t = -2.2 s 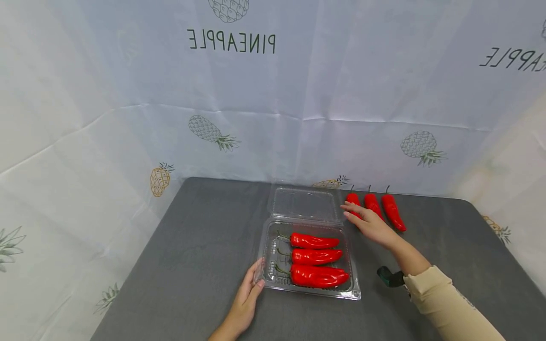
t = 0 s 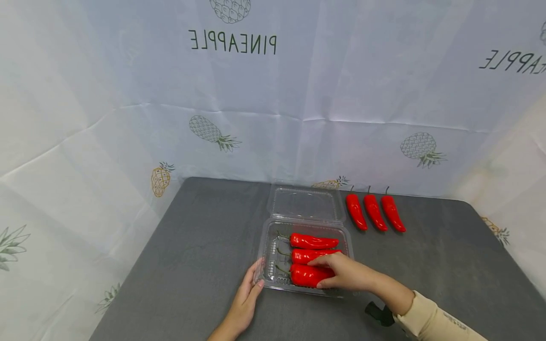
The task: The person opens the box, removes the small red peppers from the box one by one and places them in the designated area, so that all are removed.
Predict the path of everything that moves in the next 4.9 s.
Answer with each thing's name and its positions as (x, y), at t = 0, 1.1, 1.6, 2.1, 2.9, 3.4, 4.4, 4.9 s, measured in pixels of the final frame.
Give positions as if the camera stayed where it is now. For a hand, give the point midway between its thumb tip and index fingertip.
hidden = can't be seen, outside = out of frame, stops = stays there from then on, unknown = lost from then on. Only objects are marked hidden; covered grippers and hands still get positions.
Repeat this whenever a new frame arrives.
red pepper: (316, 277) (315, 273) (320, 268) (328, 262) (355, 231) (381, 217) (407, 205) (412, 201)
right hand: (313, 280) (310, 271) (318, 267) (329, 260) (359, 227) (391, 212) (415, 203) (423, 202)

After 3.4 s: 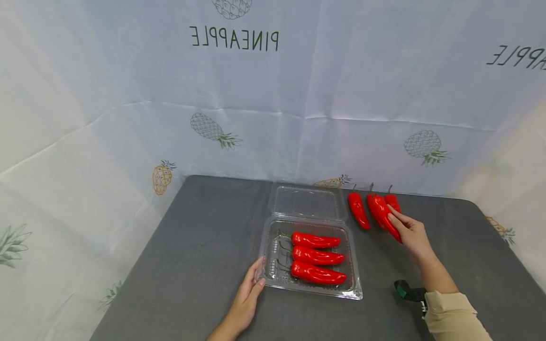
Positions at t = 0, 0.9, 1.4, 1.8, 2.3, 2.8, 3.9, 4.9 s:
red pepper: (384, 217) (411, 203) (415, 200) (414, 204) (412, 210) stops
right hand: (394, 212) (419, 202) (427, 201) (427, 205) (425, 212) (429, 210) (405, 202) (367, 214)

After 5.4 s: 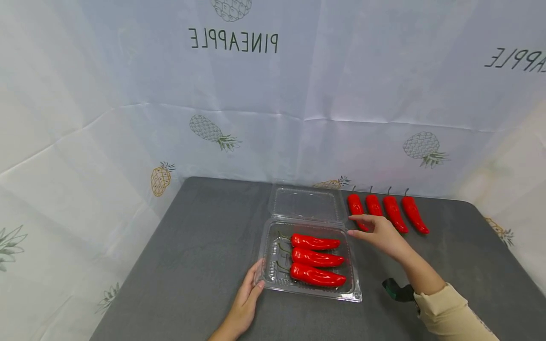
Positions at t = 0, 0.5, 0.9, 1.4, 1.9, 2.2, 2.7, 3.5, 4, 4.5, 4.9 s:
red pepper: (317, 276) (317, 276) (317, 276) (315, 276) (312, 280) (312, 281) (308, 280) (314, 272) (324, 269) (341, 257) (353, 251)
right hand: (351, 227) (330, 248) (320, 265) (314, 281) (313, 290) (312, 289) (299, 279) (310, 271) (323, 267) (341, 252) (357, 245)

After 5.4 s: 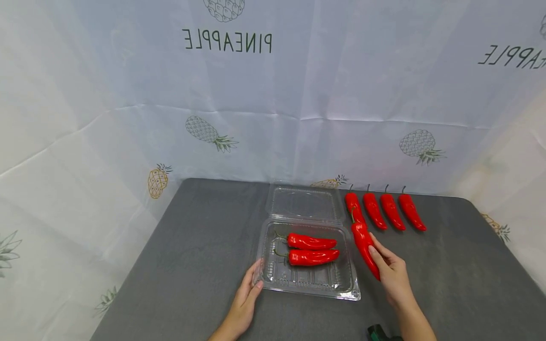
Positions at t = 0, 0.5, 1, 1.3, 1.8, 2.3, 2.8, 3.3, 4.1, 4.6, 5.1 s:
red pepper: (365, 248) (361, 252) (357, 256) (357, 258) (360, 267) stops
red pepper: (312, 258) (312, 258) (312, 258) (312, 258) (312, 258) (312, 258) (312, 258) (312, 258) (312, 258) (303, 261) (298, 268)
right hand: (373, 241) (369, 247) (363, 254) (364, 255) (366, 250) (362, 243) (346, 243) (330, 250) (311, 268) (308, 270) (311, 275)

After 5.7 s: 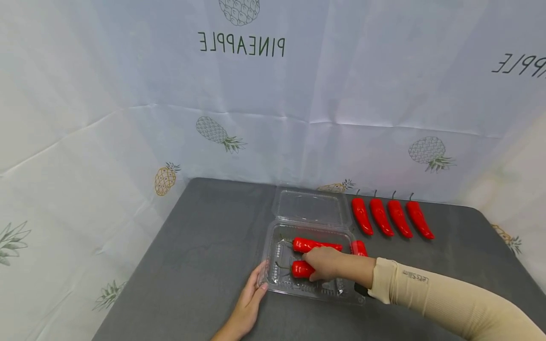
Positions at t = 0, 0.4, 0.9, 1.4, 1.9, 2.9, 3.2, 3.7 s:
red pepper: (309, 270) (309, 269) (313, 266) (320, 264) (330, 266) (358, 264) (370, 265) (386, 267)
right hand: (311, 279) (299, 275) (307, 265) (313, 262) (325, 261) (357, 256) (370, 256) (389, 256)

